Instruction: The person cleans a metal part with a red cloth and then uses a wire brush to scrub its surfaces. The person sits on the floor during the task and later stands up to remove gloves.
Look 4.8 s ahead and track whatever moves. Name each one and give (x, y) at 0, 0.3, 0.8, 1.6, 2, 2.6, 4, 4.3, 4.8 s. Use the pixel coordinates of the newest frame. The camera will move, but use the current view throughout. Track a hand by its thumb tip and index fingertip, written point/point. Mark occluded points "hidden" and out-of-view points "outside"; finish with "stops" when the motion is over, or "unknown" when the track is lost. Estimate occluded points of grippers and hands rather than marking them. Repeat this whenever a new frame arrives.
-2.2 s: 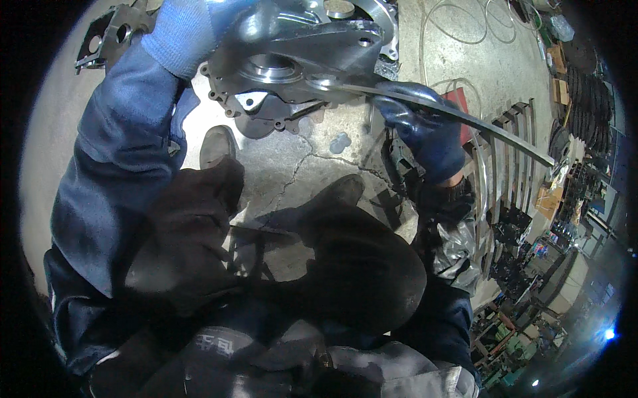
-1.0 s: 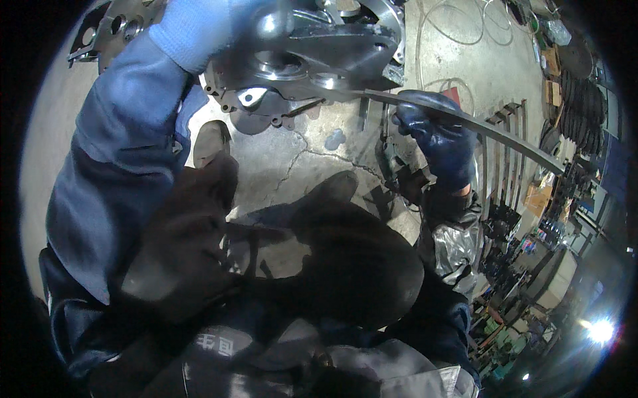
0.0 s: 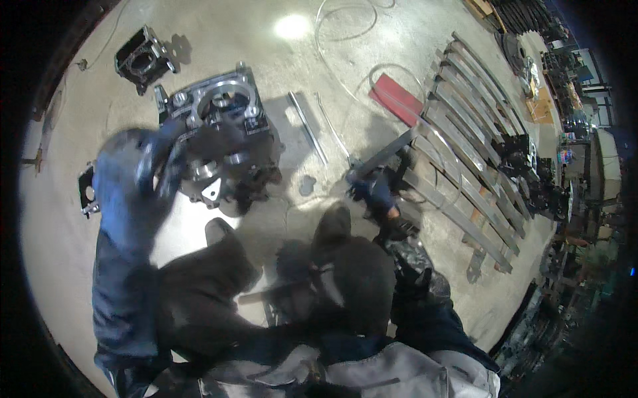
machined metal gearbox housing: (217, 129) (217, 129) (217, 129) (231, 136) (233, 139) (231, 137) (226, 138) (222, 135) (217, 137)
long flat pointed metal scraper: (379, 159) (352, 160) (446, 257) (312, 190) (314, 175) (309, 192) (306, 175) (311, 172) (308, 179)
left hand: (174, 149)/(184, 125) (263, 250)/(264, 208) (295, 320)/(295, 308) (158, 139)/(160, 142) (160, 136)/(164, 139) (160, 136)/(160, 144) (161, 125)/(164, 125) (158, 126)/(160, 117) (155, 125)/(158, 116)
right hand: (351, 177)/(349, 175) (332, 184)/(324, 181) (350, 309)/(332, 279) (240, 181)/(242, 168) (240, 172)/(240, 164) (241, 181)/(240, 173) (273, 170)/(267, 165) (267, 165)/(262, 161) (261, 167)/(260, 157)

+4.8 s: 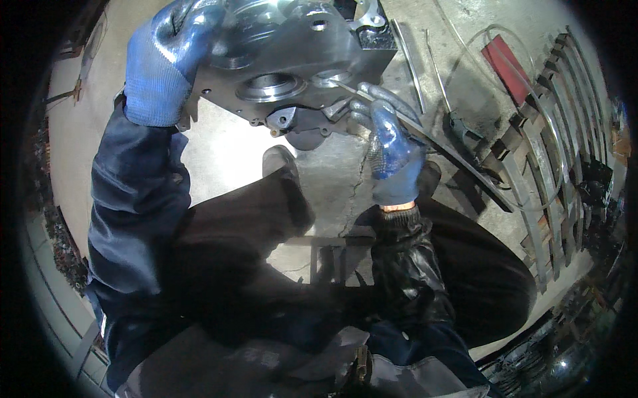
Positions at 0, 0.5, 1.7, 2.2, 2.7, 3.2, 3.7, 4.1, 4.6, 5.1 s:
machined metal gearbox housing: (294, 54) (302, 52) (317, 42) (330, 31) (316, 30) (290, 59) (313, 40) (324, 47) (339, 45) (334, 40)
long flat pointed metal scraper: (424, 136) (417, 142) (417, 135) (384, 157) stops
green air blow gun with long metal nozzle and hose: (449, 111) (449, 111) (449, 111) (449, 111) (458, 113) (543, 53) (537, 241) (499, 167) (466, 164) (463, 169)
left hand: (198, 19)/(207, 10) (204, 16)/(213, 6) outside/(226, 7) (221, 0)/outside outside/(223, 7) (203, 14)/(207, 9) outside outside outside outside
right hand: (378, 107)/(374, 91) (376, 113)/(372, 98) (398, 133)/(391, 129) (440, 96)/(446, 96) (460, 112)/(461, 115) (506, 76)/(506, 67) (541, 275)/(543, 254) (514, 189)/(513, 173) (481, 184)/(477, 175) (476, 192)/(471, 177)

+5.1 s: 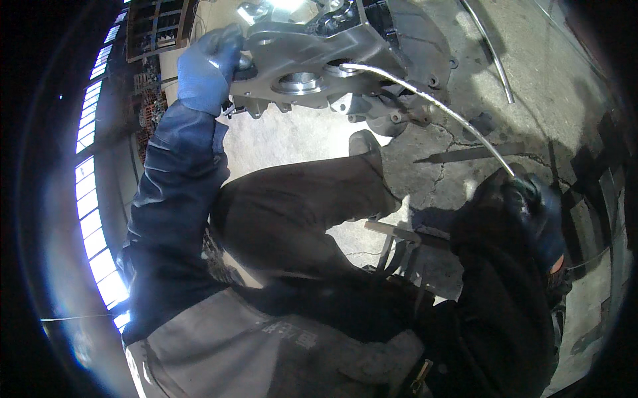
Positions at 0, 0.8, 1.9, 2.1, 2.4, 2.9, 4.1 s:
machined metal gearbox housing: (307, 50) (312, 44) (252, 107) (238, 129) (238, 116) (261, 77) (266, 119)
green air blow gun with long metal nozzle and hose: (506, 169) (517, 161) (277, 277) (235, 291) (230, 358) outside (292, 267)
left hand: (238, 33)/(240, 32) (246, 31)/(243, 30) (207, 93)/(215, 75) (213, 117)/(207, 97) (253, 123)/(248, 97) (278, 49)/(276, 37) (246, 107)/(237, 93)
right hand: (512, 202)/(510, 180) (524, 193)/(523, 178) (335, 315)/(359, 326) (275, 330)/(288, 345) (276, 388)/outside outside (321, 265)/(327, 260)

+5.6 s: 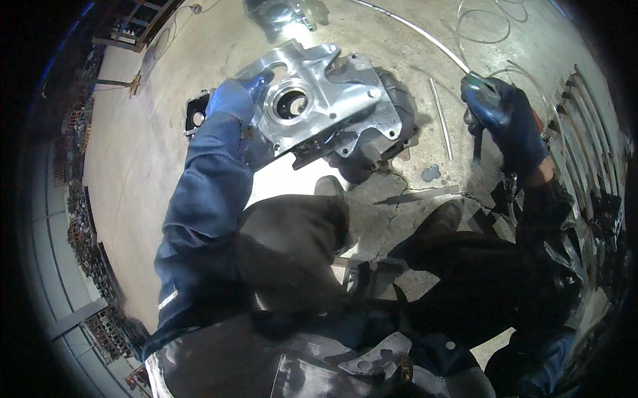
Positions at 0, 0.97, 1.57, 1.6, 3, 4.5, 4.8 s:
machined metal gearbox housing: (302, 104) (390, 107) (395, 109) (396, 109) (405, 110) (314, 125) (296, 136)
green air blow gun with long metal nozzle and hose: (463, 68) (509, 165) (492, 165) (493, 165) (499, 165) (379, 188) (350, 196)
left hand: (269, 77)/(246, 95) (341, 59)/(328, 81) (346, 60)/(334, 80) (347, 60)/(335, 81) (369, 61)/(352, 80) (267, 89)/(271, 101) (255, 110)/(262, 110)
right hand: (468, 94)/(468, 96) (518, 194)/(519, 184) (494, 188)/(500, 181) (495, 189)/(501, 182) (502, 185)/(498, 179) (374, 209)/(385, 207) (343, 217)/(363, 215)

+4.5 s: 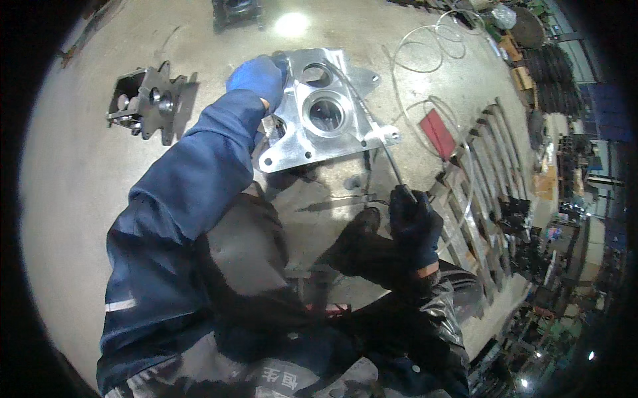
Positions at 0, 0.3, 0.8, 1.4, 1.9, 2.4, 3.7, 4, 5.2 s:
machined metal gearbox housing: (319, 109) (295, 116) (280, 118) (298, 108) (269, 109) (261, 109) (321, 112) (326, 111) (305, 119)
green air blow gun with long metal nozzle and hose: (400, 179) (378, 184) (389, 174) (444, 114) (363, 89) (311, 86) (462, 156) (469, 161) (450, 133)
left hand: (285, 54)/(268, 72) (252, 75)/(251, 80) (239, 77)/(240, 84) (265, 67)/(257, 75) (244, 73)/(242, 79) (238, 76)/(237, 81) (318, 76)/(326, 64) (331, 77)/(335, 72) (293, 61)/(297, 51)
right hand: (395, 199)/(403, 196) (372, 206)/(389, 204) (384, 199)/(401, 194) (446, 135)/(460, 128) (368, 104)/(375, 90) (317, 102)/(311, 89) (461, 178)/(471, 174) (467, 181)/(475, 182) (451, 152)/(464, 146)

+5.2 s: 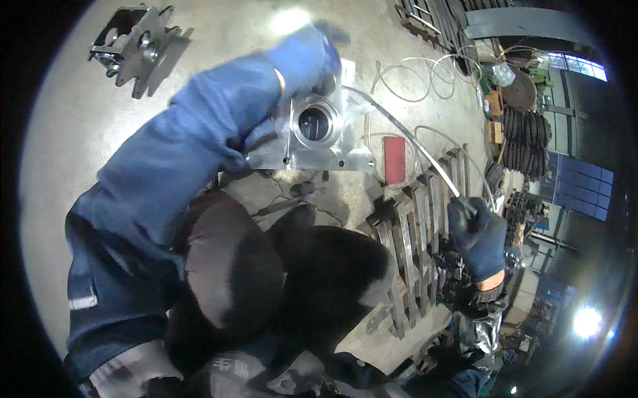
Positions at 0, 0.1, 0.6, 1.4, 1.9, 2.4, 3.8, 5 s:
machined metal gearbox housing: (307, 119) (307, 119) (286, 101) (284, 99) (279, 101) (304, 89) (377, 74) (383, 97)
green air blow gun with long metal nozzle and hose: (454, 189) (452, 175) (397, 98) (347, 28) (332, 28) (439, 80) (454, 103) (458, 169)
left hand: (328, 56)/(334, 47) (297, 35)/(307, 19) (265, 40)/(273, 33) (257, 39)/(263, 37) (252, 40)/(260, 35) (291, 25)/(298, 20) (377, 27)/(364, 30) (371, 40)/(368, 30)
right hand: (450, 207)/(461, 203) (450, 195)/(462, 191) (408, 115)/(414, 102) (352, 26)/(359, 23) (337, 28)/(340, 26) (448, 90)/(454, 88) (444, 105)/(440, 107) (466, 179)/(458, 181)

